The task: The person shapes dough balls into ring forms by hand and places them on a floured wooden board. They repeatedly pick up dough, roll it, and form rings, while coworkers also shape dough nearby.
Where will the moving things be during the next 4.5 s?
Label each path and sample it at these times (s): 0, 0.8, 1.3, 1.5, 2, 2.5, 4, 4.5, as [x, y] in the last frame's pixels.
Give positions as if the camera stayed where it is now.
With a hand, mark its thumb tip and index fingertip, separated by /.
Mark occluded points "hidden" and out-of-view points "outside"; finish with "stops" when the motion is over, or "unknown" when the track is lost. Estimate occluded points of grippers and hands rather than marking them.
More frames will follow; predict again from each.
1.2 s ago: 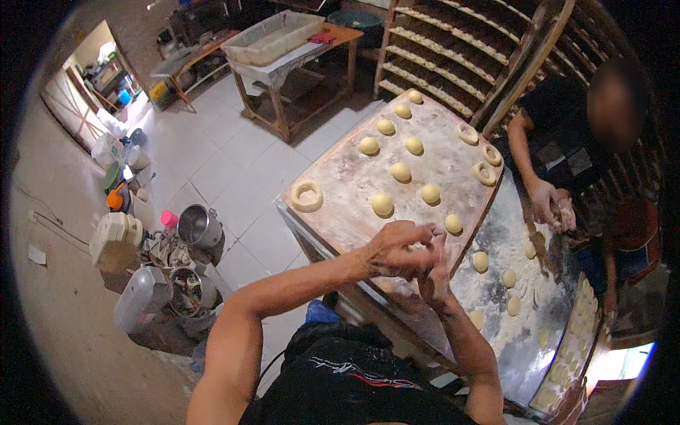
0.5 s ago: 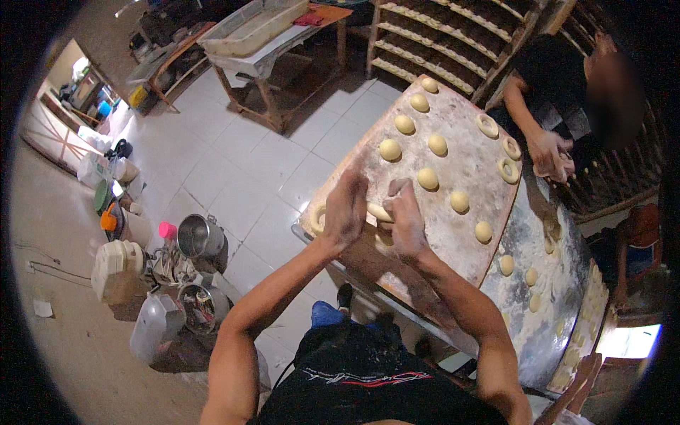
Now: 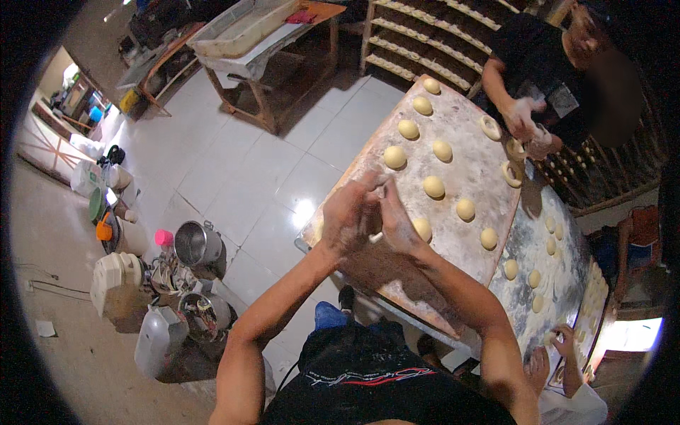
dough ring: [375, 221] [362, 198] [362, 198] stops
dough piece: [421, 229] [421, 229] [421, 229] [415, 232] [506, 304] [495, 302] [519, 293] [510, 306]
left hand: [368, 186]/[365, 166] [338, 152]/[337, 147] [356, 230]/[366, 174] [362, 214]/[359, 155] [490, 312]/[499, 301] [491, 296]/[490, 284] [515, 262]/[514, 232] [513, 279]/[519, 268]
right hand: [375, 201]/[371, 189] [406, 173]/[418, 144] [433, 230]/[443, 221] [404, 239]/[420, 224] [500, 305]/[514, 297] [510, 339]/[512, 337] [523, 303]/[523, 281] [542, 293]/[514, 278]

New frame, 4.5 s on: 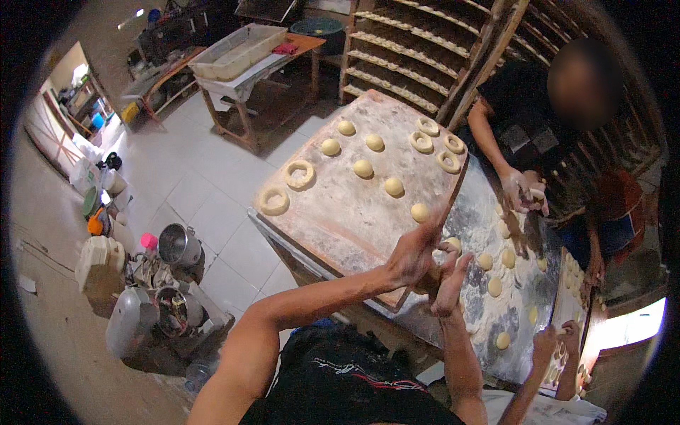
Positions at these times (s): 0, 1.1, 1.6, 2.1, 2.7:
dough piece: [441, 266] [346, 216] [330, 199] [326, 186] [326, 186]
left hand: [435, 233]/[441, 224] [345, 203]/[348, 191] [333, 166]/[335, 149] [383, 220]/[393, 204] [450, 314]/[444, 302]
right hand: [477, 251]/[446, 243] [352, 205]/[353, 197] [353, 178]/[366, 162] [413, 320]/[425, 317] [449, 341]/[450, 338]

